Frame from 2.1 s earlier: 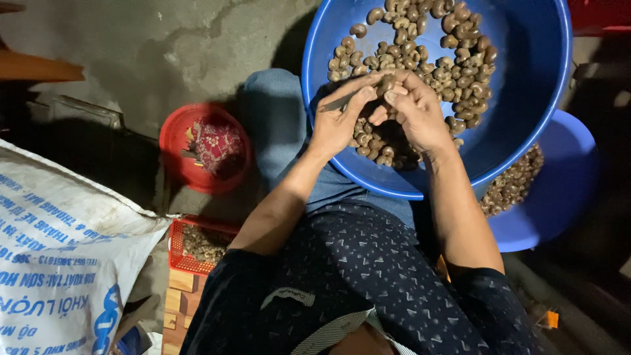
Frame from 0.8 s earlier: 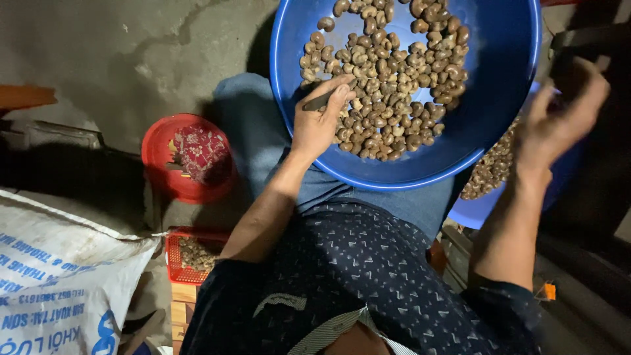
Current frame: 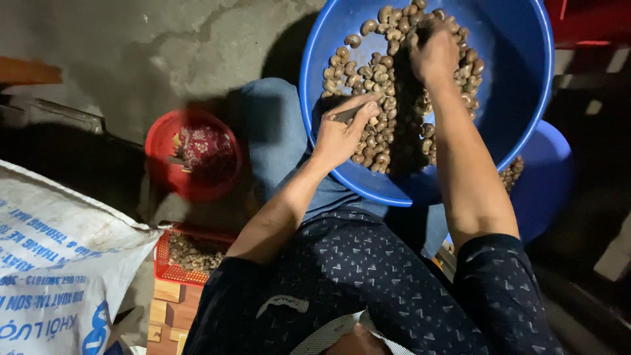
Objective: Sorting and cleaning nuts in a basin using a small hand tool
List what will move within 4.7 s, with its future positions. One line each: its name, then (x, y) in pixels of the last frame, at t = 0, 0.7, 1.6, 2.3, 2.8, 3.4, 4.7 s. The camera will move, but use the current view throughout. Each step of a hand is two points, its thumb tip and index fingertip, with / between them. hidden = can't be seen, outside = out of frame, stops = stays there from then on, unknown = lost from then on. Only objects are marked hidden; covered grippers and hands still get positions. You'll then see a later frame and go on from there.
brown cashew nut: hidden (386, 95) (386, 99) (385, 99) (383, 99) (380, 100) (589, 136)
right hand: (415, 40)/(426, 24) (390, 99)/(386, 82) (386, 105)/(393, 87) (387, 107)/(393, 88) (384, 107)/(393, 91) (378, 110)/(385, 93) (584, 142)/(585, 140)

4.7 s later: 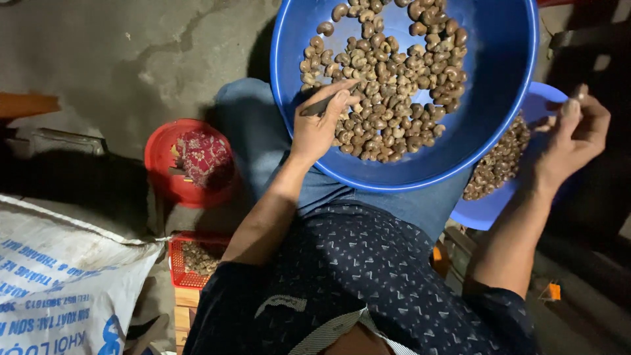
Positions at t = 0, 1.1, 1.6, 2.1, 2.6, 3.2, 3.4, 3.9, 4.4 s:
brown cashew nut: hidden hidden (394, 26) (358, 89) (359, 87) (357, 86) (360, 85) (366, 82) (370, 77)
right hand: (574, 100)/(576, 97) (414, 29)/outside (396, 34)/(392, 30) (367, 92)/(360, 75) (365, 96)/(364, 69) (364, 97)/(362, 71) (368, 94)/(364, 71) (364, 94)/(365, 68) (373, 86)/(368, 68)

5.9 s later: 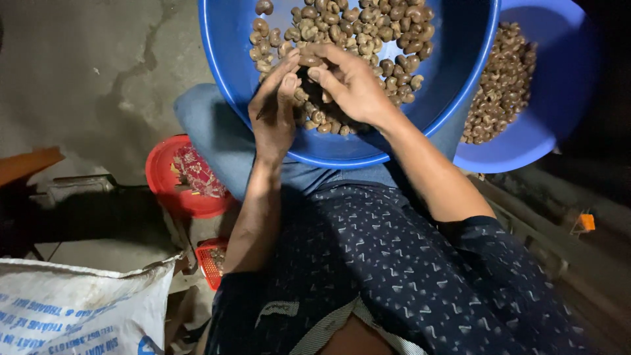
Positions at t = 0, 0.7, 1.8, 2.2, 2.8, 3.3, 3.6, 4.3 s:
small dark knife: (270, 102) (270, 104) (272, 104) (266, 104) (273, 104) (275, 101) (278, 102) (286, 102)
brown cashew nut: (309, 60) (311, 56) (308, 65) (310, 64) (554, 20) hidden hidden hidden
left hand: (292, 81)/(297, 63) (296, 86)/(299, 65) (298, 87)/(302, 67) (288, 84)/(292, 63) (294, 87)/(300, 69) (293, 87)/(300, 65) (297, 88)/(303, 68) (305, 91)/(309, 73)
right hand: (315, 75)/(307, 49) (326, 59)/(318, 39) (319, 70)/(313, 53) (320, 72)/(312, 57) (556, 25)/(556, 20) (562, 8)/outside outside outside

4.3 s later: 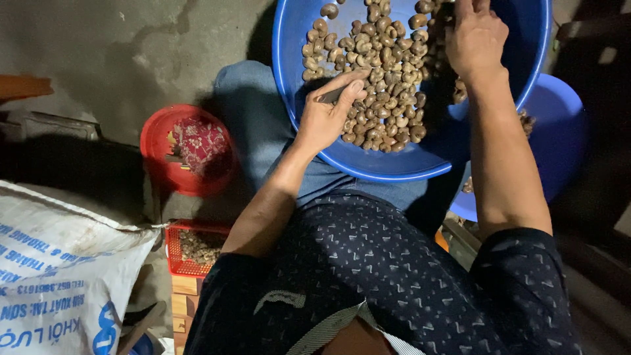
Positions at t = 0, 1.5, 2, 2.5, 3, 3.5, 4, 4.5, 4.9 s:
small dark knife: (334, 95) (325, 91) (324, 92) (323, 92) (318, 91) stops
left hand: (359, 89)/(364, 74) (350, 80)/(357, 67) (351, 81)/(361, 68) (352, 82)/(362, 70) (345, 77)/(354, 64) (349, 84)/(360, 69) (351, 84)/(360, 70) (343, 77)/(351, 64) (343, 77)/(352, 64)
right hand: (453, 26)/outside (367, 71)/(363, 58) (365, 75)/(364, 56) (365, 80)/(368, 51) (362, 82)/(367, 54) (372, 73)/(363, 54) (371, 75)/(364, 55) (360, 88)/(366, 54) (355, 86)/(368, 54)

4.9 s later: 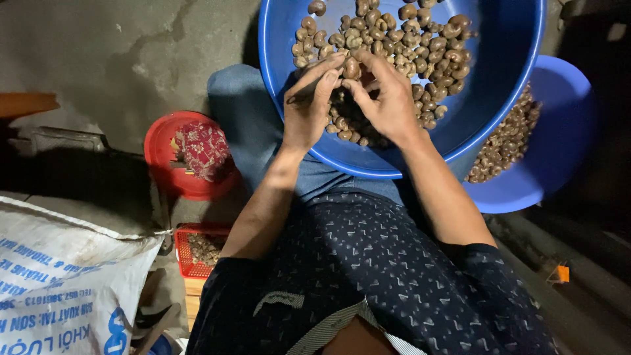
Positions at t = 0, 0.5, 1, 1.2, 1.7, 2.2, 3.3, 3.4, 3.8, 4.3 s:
brown cashew nut: (351, 68) (351, 67) (358, 62) (355, 64) (355, 64) (487, 35) hidden hidden hidden hidden
left hand: (332, 76)/(341, 62) (330, 74)/(336, 59) (341, 87)/(351, 68) (338, 87)/(345, 68) (336, 83)/(348, 68) (334, 80)/(343, 61) (342, 83)/(347, 68) stops
right hand: (347, 84)/(358, 50) (355, 82)/(355, 55) (367, 68)/(351, 63) (363, 71)/(349, 65) (367, 70)/(353, 59) (490, 47)/(494, 26) (451, 31)/(459, 20) (452, 30)/(456, 23) (454, 35)/(454, 19) (446, 38)/(456, 17)

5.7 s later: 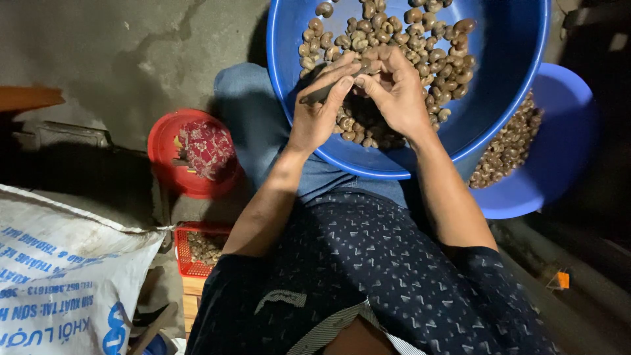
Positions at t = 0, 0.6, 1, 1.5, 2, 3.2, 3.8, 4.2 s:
right hand: (359, 81)/(365, 58) (358, 81)/(367, 59) (356, 83)/(366, 63) (358, 80)/(366, 57) (360, 77)/(355, 68) (370, 71)/(357, 51) (368, 77)/(355, 56) (366, 80)/(355, 60)

